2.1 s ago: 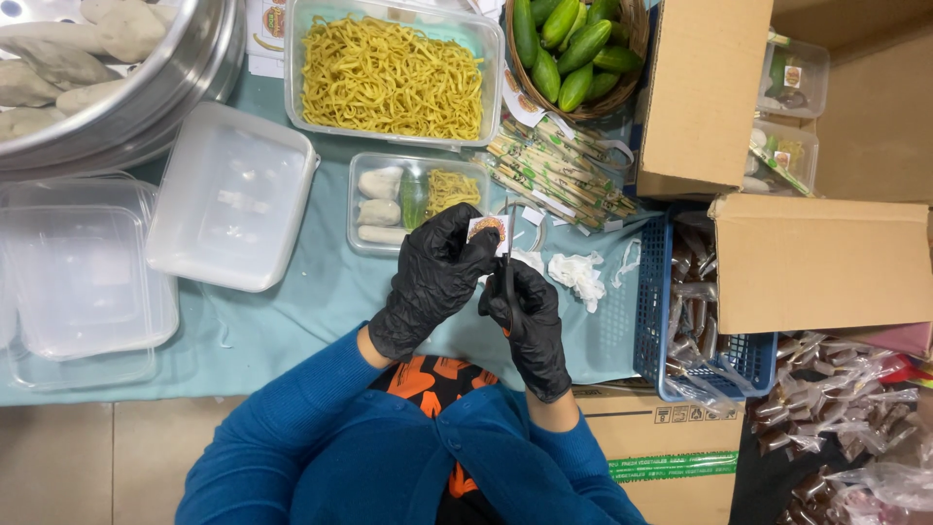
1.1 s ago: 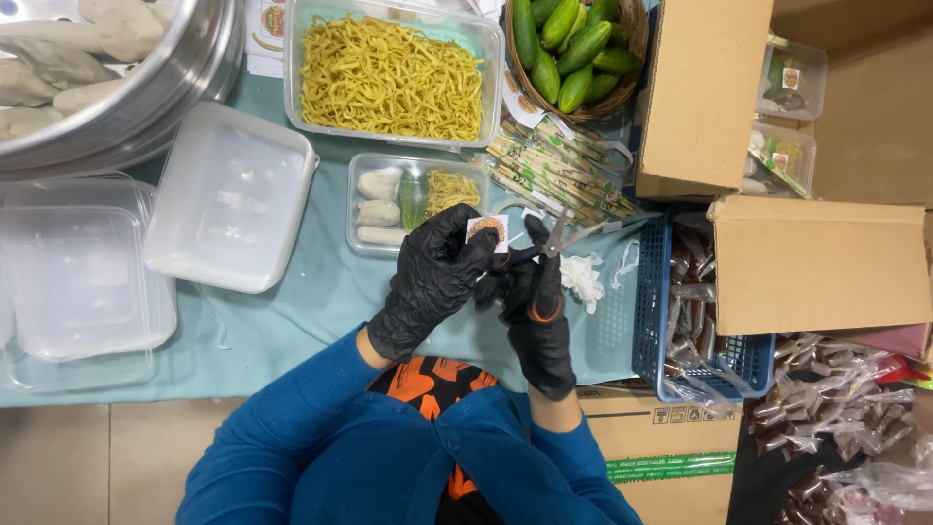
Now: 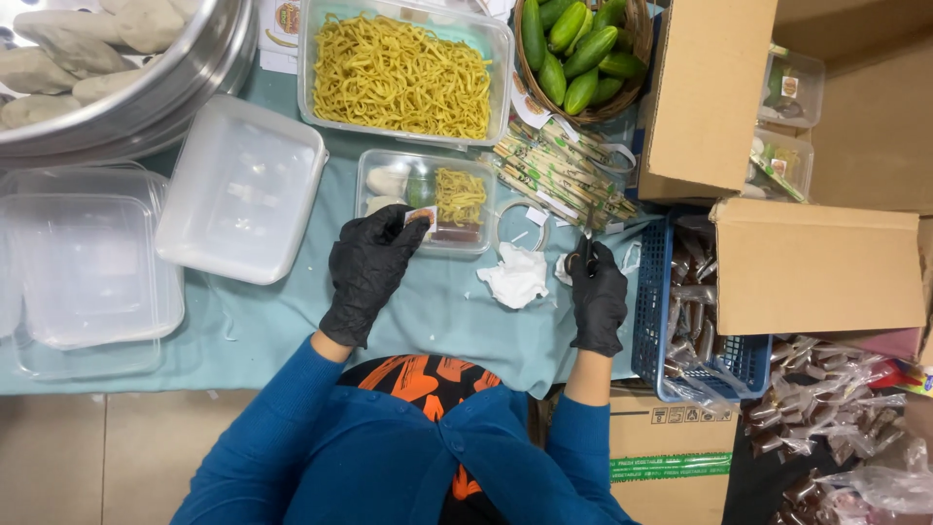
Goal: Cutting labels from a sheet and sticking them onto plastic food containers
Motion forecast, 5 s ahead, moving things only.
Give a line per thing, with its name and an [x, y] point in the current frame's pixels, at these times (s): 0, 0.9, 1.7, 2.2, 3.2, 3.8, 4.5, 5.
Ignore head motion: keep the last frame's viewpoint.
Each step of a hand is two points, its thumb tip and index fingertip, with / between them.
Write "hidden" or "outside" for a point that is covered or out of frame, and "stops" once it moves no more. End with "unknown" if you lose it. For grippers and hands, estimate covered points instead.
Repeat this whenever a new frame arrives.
small white label with orange logo: [421, 220] [425, 198] [426, 198] [427, 197] [424, 199] hidden hidden [418, 199]
roll of clear tape: [520, 226] [520, 226] [520, 226] [518, 222] [546, 226] [530, 237] [520, 238] [501, 256]
crumpled white tissue: [513, 276] [513, 276] [524, 292] [494, 304] stops
left hand: [431, 221]/[407, 211] [434, 202]/[414, 169] [446, 222]/[415, 177] [432, 205]/[414, 180] [439, 212]/[420, 178] [486, 237]/[465, 195] [484, 246]/[478, 197] [471, 242]/[451, 225]
right hand: [574, 253]/[592, 243] [581, 235]/[596, 226] [526, 280]/[535, 274] [509, 250]/[513, 244] [568, 241]/[555, 252] [553, 270]/[549, 264] [533, 275]/[533, 269] [532, 280]/[521, 275]

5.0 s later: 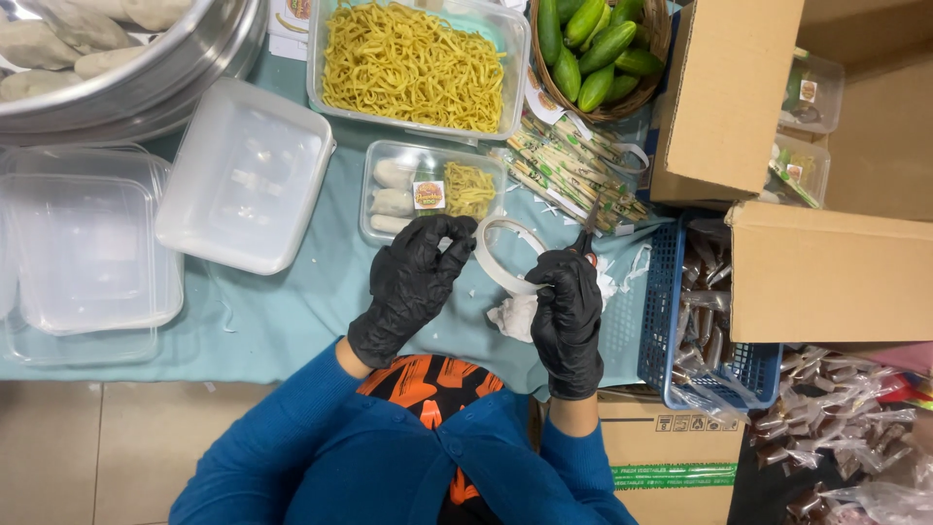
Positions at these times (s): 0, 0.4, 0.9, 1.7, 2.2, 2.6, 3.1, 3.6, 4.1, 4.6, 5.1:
roll of clear tape: [513, 255] [469, 286] [413, 335] [414, 320] [432, 266] [501, 224] [488, 219] [484, 215] [487, 210] [484, 206] [481, 201]
left hand: [482, 240]/[462, 222] [434, 268]/[415, 240] [413, 299]/[386, 257] [415, 281]/[381, 244] [416, 235]/[384, 201] [404, 191]/[388, 166] [400, 166]/[376, 140] [420, 183]/[391, 155] [425, 186]/[398, 156] [428, 230]/[427, 196] [437, 227]/[436, 192]
right hand: [545, 280]/[534, 275] [522, 287]/[506, 269] [416, 246]/[412, 204] [435, 244]/[439, 201] [433, 299]/[433, 274] [528, 238]/[534, 222] [507, 223]/[510, 210] [505, 223]/[507, 213] [506, 220]/[508, 212] [503, 210]/[502, 200] [500, 201]/[494, 189]

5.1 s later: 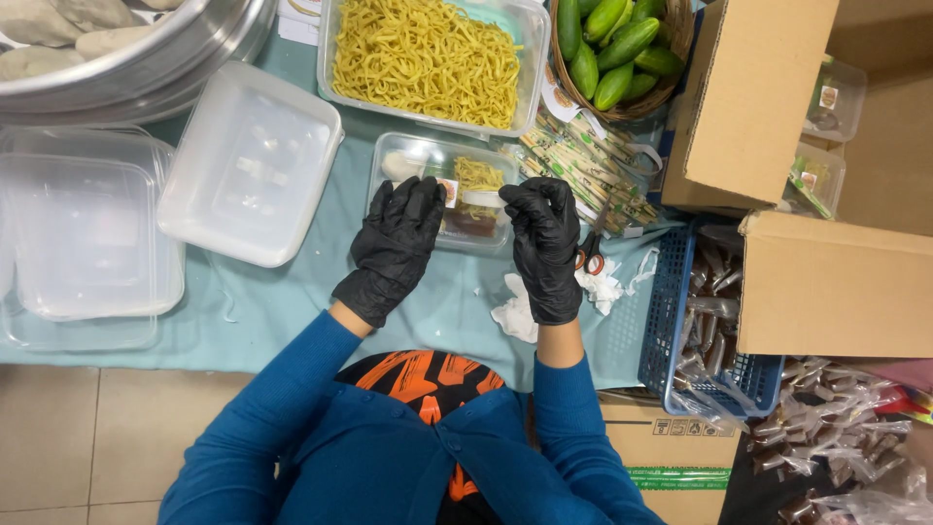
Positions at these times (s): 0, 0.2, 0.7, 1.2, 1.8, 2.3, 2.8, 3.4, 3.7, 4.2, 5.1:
scissors with black and orange handles: [593, 241] [593, 241] [593, 241] [593, 241] [593, 241] [593, 241] [593, 241] [594, 236] [619, 245] [474, 252] [474, 236]
roll of clear tape: [493, 200] [492, 200] [488, 208] [494, 209] [498, 203] [496, 201] [503, 210] [492, 190] [492, 189] [494, 193] [470, 149]
left hand: [445, 223]/[446, 188] [440, 226]/[441, 186] [457, 232]/[453, 183] [453, 239]/[460, 192] [439, 232]/[457, 192] [448, 224]/[457, 175] [490, 217]/[498, 191] [485, 201]/[493, 173] [484, 196]/[488, 165] [495, 189]/[489, 156] [439, 168]/[453, 149]
right hand: [512, 200]/[507, 188] [518, 202]/[526, 190] [483, 210]/[498, 195] [489, 207]/[509, 203] [500, 198]/[518, 199] [505, 198]/[521, 194] [530, 215]/[546, 189] [582, 258]/[598, 255] [609, 262]/[628, 253] [461, 290]/[491, 265] [463, 282]/[483, 235]

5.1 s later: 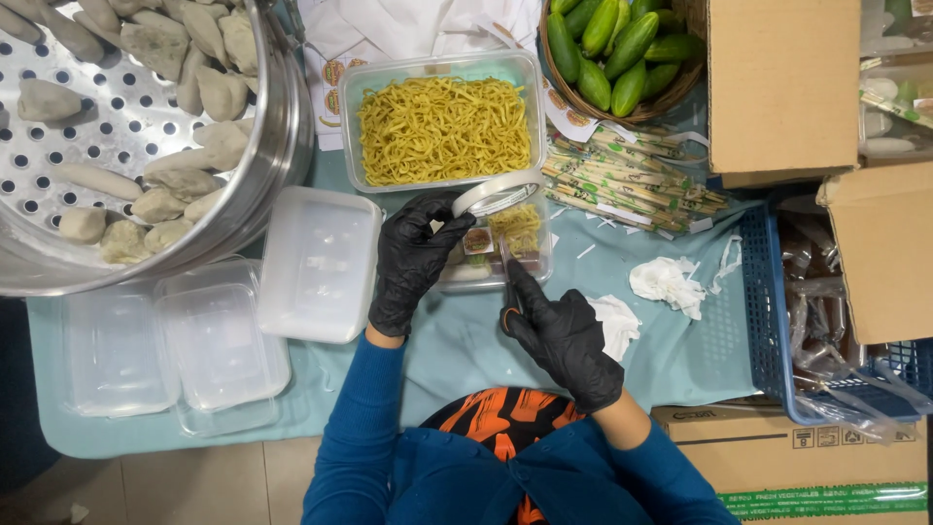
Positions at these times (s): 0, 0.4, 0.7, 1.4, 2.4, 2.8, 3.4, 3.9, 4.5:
scissors with black and orange handles: [509, 280] [503, 279] [552, 271] [594, 265] stops
roll of clear tape: [497, 194] [496, 197] [490, 198] [489, 199] [595, 268] stops
wrapped pair of chopsticks: hidden hidden hidden hidden hidden hidden hidden [626, 162] [462, 212]
left hand: [455, 231]/[465, 211] [457, 222]/[450, 212] [453, 226]/[444, 218] [457, 228]/[443, 219] [433, 257]/[413, 228] [431, 254]/[413, 225] [432, 251]/[405, 223] [432, 253]/[413, 224] [434, 247]/[420, 201]
right hand: [507, 326]/[517, 277] [507, 325]/[508, 276] [539, 298]/[554, 287] [508, 261]/[491, 225] [636, 230]/[631, 211] [644, 161]/[654, 141] [666, 176]/[674, 160] [694, 197]/[699, 184] [532, 207]/[511, 191]

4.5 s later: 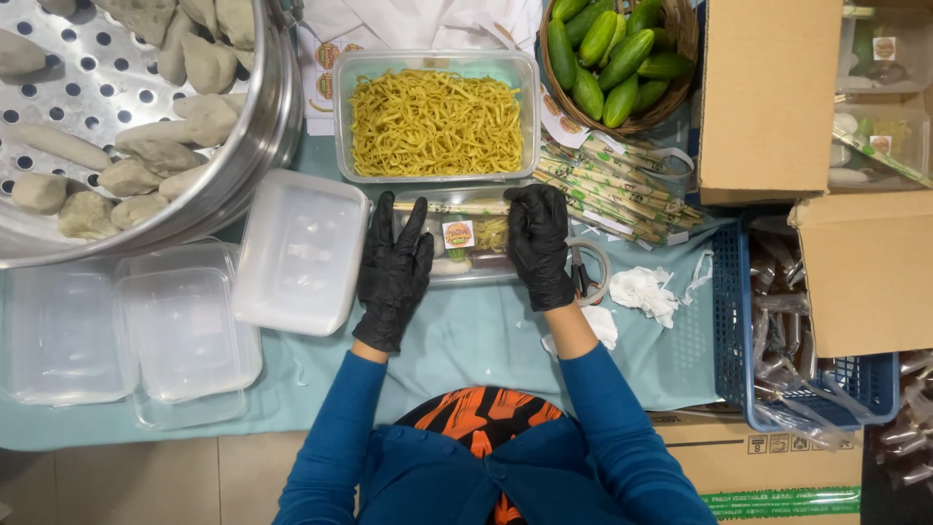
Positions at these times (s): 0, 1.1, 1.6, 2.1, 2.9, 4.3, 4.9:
small white label with orange logo: [458, 233] [460, 235] [780, 247] [884, 127] hidden hidden hidden
small clear lidded container of food: [462, 238] [466, 237] [796, 240] [916, 141] [873, 148] [872, 149] [904, 156]
wrapped pair of chopsticks: [455, 207] [479, 208] [853, 228] [924, 96] hidden [856, 110] [875, 123]
left hand: [425, 240]/[415, 193] [427, 219]/[402, 193] [418, 228]/[415, 199] [421, 229]/[424, 207] stops
right hand: [526, 207]/[506, 190] [507, 209]/[520, 199] [905, 286]/[917, 259] outside [838, 122]/[897, 101] [858, 136]/[849, 96] outside

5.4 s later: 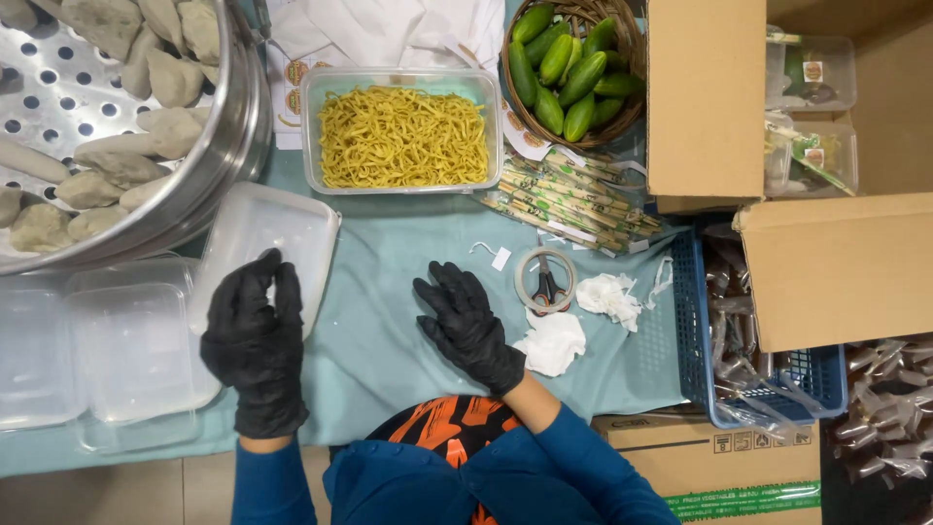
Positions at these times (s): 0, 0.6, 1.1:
left hand: [291, 267]/[277, 251] [186, 321]/[187, 304] [207, 302]/[193, 295]
right hand: [427, 311]/[419, 281] [420, 294]/[418, 263] [422, 293]/[419, 262]

